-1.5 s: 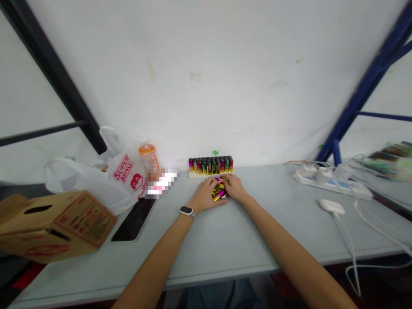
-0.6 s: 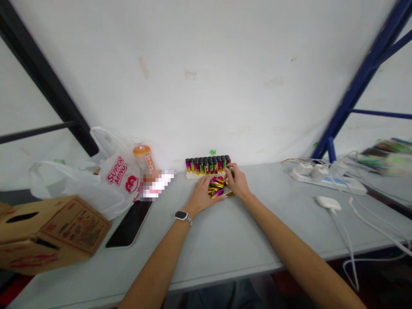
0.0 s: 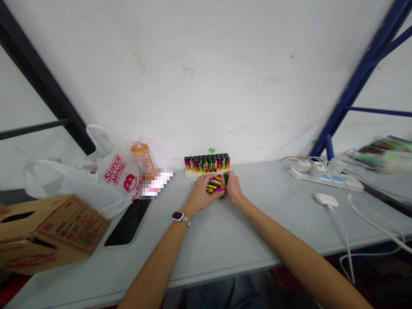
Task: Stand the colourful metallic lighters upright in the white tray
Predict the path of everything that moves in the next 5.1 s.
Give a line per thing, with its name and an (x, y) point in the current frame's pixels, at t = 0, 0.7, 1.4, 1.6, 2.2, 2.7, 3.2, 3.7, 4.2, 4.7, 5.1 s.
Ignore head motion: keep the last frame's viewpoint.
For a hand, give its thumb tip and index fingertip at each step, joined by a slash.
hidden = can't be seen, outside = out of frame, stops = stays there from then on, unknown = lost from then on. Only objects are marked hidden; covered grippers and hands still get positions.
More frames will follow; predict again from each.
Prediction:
green and gold lighter: (226, 179) (221, 167) (217, 163) (217, 163) stops
red and gold lighter: hidden hidden hidden hidden hidden hidden (223, 178) (216, 179) (225, 178) (228, 173) (225, 166)
left hand: (222, 192)/(218, 178) (215, 192)/(210, 185) (215, 191)/(210, 186) (216, 192)/(211, 186) (216, 192)/(212, 186) (216, 192)/(212, 186) (216, 193)/(211, 187) (209, 186)/(207, 182) (211, 186)/(210, 183) (211, 187)/(209, 183) (213, 188)/(210, 185)
right hand: (226, 169)/(223, 182) (220, 170)/(221, 167) (219, 162)/(218, 161) (219, 161)/(218, 161) (223, 163)/(222, 164) (221, 165)/(217, 160) (221, 181)/(227, 184) (213, 175)/(216, 171) (219, 173)/(220, 183) (224, 170)/(221, 173) (225, 165)/(225, 161)

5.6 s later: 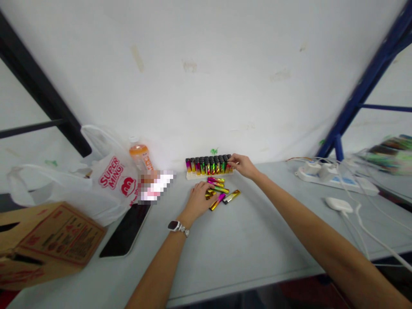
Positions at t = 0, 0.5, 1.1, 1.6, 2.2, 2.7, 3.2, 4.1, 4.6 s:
magenta and gold lighter: (215, 180) (215, 180) (215, 180) (214, 182) (224, 183) (229, 183) (228, 183) (200, 169) (201, 171)
left hand: (218, 194)/(215, 189) (218, 194)/(215, 190) (209, 191)/(213, 189) (195, 190)/(203, 188) (204, 187)/(209, 189) (206, 189)/(211, 190) (207, 189)/(211, 189) (201, 195)/(195, 190) (203, 196)/(194, 192)
right hand: (229, 163)/(229, 164) (232, 164)/(231, 165) (225, 176)/(220, 168) (215, 187)/(217, 183) (223, 175)/(224, 183) (229, 173)/(228, 187) (229, 174)/(227, 187) (201, 169)/(199, 168) (201, 169)/(201, 168)

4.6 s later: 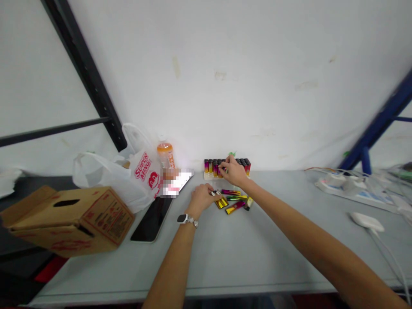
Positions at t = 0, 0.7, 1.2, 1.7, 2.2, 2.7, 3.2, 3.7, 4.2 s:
magenta and gold lighter: (230, 192) (227, 184) (237, 186) (241, 185) (233, 178) (216, 170) stops
silver and gold lighter: (214, 194) (216, 194) (221, 194) (222, 194) (217, 195) (214, 190) (214, 179) (211, 180) (210, 183)
left hand: (221, 196)/(213, 191) (222, 194)/(217, 191) (228, 196)/(222, 192) (229, 197)/(223, 192) (222, 198)/(217, 192) (214, 193)/(214, 192) (213, 178)/(215, 182) (209, 174)/(215, 182) (203, 174)/(213, 181)
right hand: (221, 169)/(220, 168) (229, 186)/(232, 186) (236, 178)/(237, 189) (237, 182)/(239, 191) (226, 178)/(225, 178) (213, 169)/(213, 167) stops

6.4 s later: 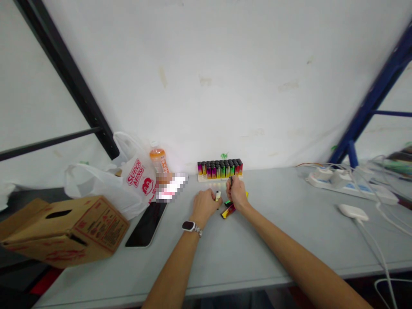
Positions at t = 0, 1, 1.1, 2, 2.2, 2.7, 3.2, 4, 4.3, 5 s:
silver and gold lighter: (218, 197) (212, 195) (212, 194) (214, 183) (224, 185) (230, 183) (230, 184) (201, 172) stops
left hand: (219, 200)/(215, 200) (214, 198)/(210, 199) (213, 198)/(210, 199) (218, 184)/(219, 184) (220, 191)/(221, 190) (216, 190)/(217, 190) (216, 191)/(218, 191) (211, 196)/(211, 199) stops

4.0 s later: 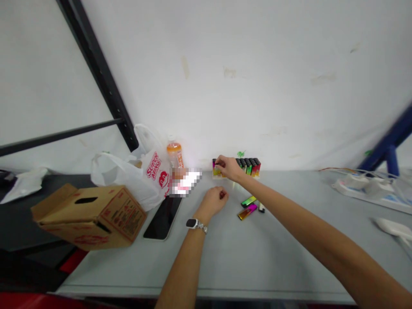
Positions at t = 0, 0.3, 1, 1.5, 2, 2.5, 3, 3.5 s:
green and gold lighter: (248, 202) (248, 202) (248, 202) (244, 194) (239, 187) (236, 189) (236, 192) (238, 188)
magenta and gold lighter: (247, 211) (247, 211) (247, 211) (253, 208) (237, 196) stops
silver and gold lighter: (261, 208) (261, 208) (261, 208) (256, 205) (250, 203) (245, 187) (251, 184) (252, 188)
left hand: (226, 194)/(226, 197) (227, 194)/(227, 197) (228, 194)/(227, 197) (261, 212)/(257, 196) (238, 196)/(238, 189) (234, 190)/(235, 184) (239, 192)/(241, 186) (234, 187)/(237, 189)
right hand: (217, 167)/(215, 166) (214, 164)/(213, 165) (214, 166)/(213, 162) (254, 188)/(249, 184) (238, 187)/(235, 182) (242, 190)/(246, 193) (242, 184)/(244, 191) (245, 187)/(247, 198)

